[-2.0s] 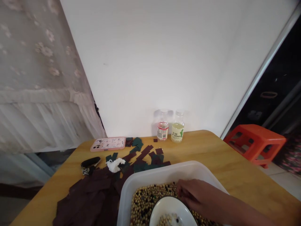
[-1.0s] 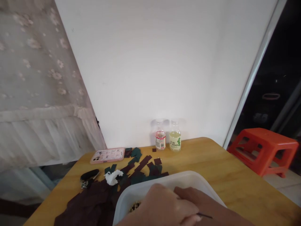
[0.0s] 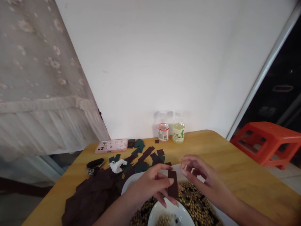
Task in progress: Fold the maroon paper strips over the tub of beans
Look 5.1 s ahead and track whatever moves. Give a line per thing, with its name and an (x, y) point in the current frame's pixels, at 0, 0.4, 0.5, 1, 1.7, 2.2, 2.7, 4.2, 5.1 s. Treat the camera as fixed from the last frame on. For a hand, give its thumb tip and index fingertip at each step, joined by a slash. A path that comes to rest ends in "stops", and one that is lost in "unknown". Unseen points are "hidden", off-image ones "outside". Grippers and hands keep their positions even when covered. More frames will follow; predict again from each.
maroon paper strip: (173, 184) (179, 192) (179, 192) (176, 190) (175, 187) (175, 186) (176, 185) (177, 189) (178, 198)
left hand: (174, 180)/(173, 169) (175, 190)/(180, 174) (175, 190)/(180, 175) (176, 187)/(175, 178) (174, 186)/(174, 176) (174, 185)/(175, 177) (174, 186)/(175, 178) (174, 191)/(180, 184) (175, 199)/(181, 191)
right hand: (183, 170)/(181, 162) (180, 181)/(174, 173) (179, 181)/(173, 173) (179, 182)/(173, 181) (176, 183)/(176, 181) (177, 180)/(181, 175) (181, 182)/(193, 187) (181, 186)/(201, 196) (182, 182)/(204, 196)

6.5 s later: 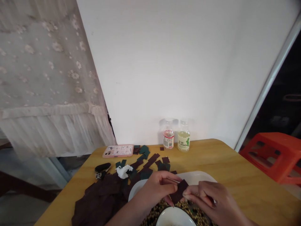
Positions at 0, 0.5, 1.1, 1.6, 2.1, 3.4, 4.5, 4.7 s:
left hand: (180, 190)/(183, 183) (178, 186)/(183, 182) (179, 190)/(184, 186) (179, 190)/(184, 187) (181, 194)/(185, 190) (182, 190)/(185, 185) (181, 190)/(184, 184) (181, 188)/(183, 182)
right hand: (189, 194)/(211, 209) (191, 186)/(214, 202) (189, 185)/(213, 196) (189, 186)/(209, 194) (188, 187)/(210, 196) (190, 187)/(205, 197) (189, 192)/(206, 203) (188, 193)/(207, 204)

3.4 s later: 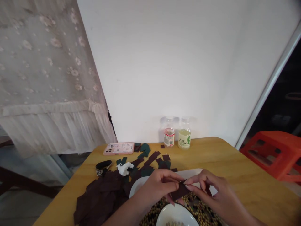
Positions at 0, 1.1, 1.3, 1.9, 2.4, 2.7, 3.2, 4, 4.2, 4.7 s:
right hand: (191, 184)/(206, 194) (190, 190)/(207, 200) (189, 190)/(208, 201) (192, 184)/(210, 199) (192, 183)/(211, 198) (191, 184)/(212, 199) (190, 190)/(209, 205) (190, 186)/(212, 203) stops

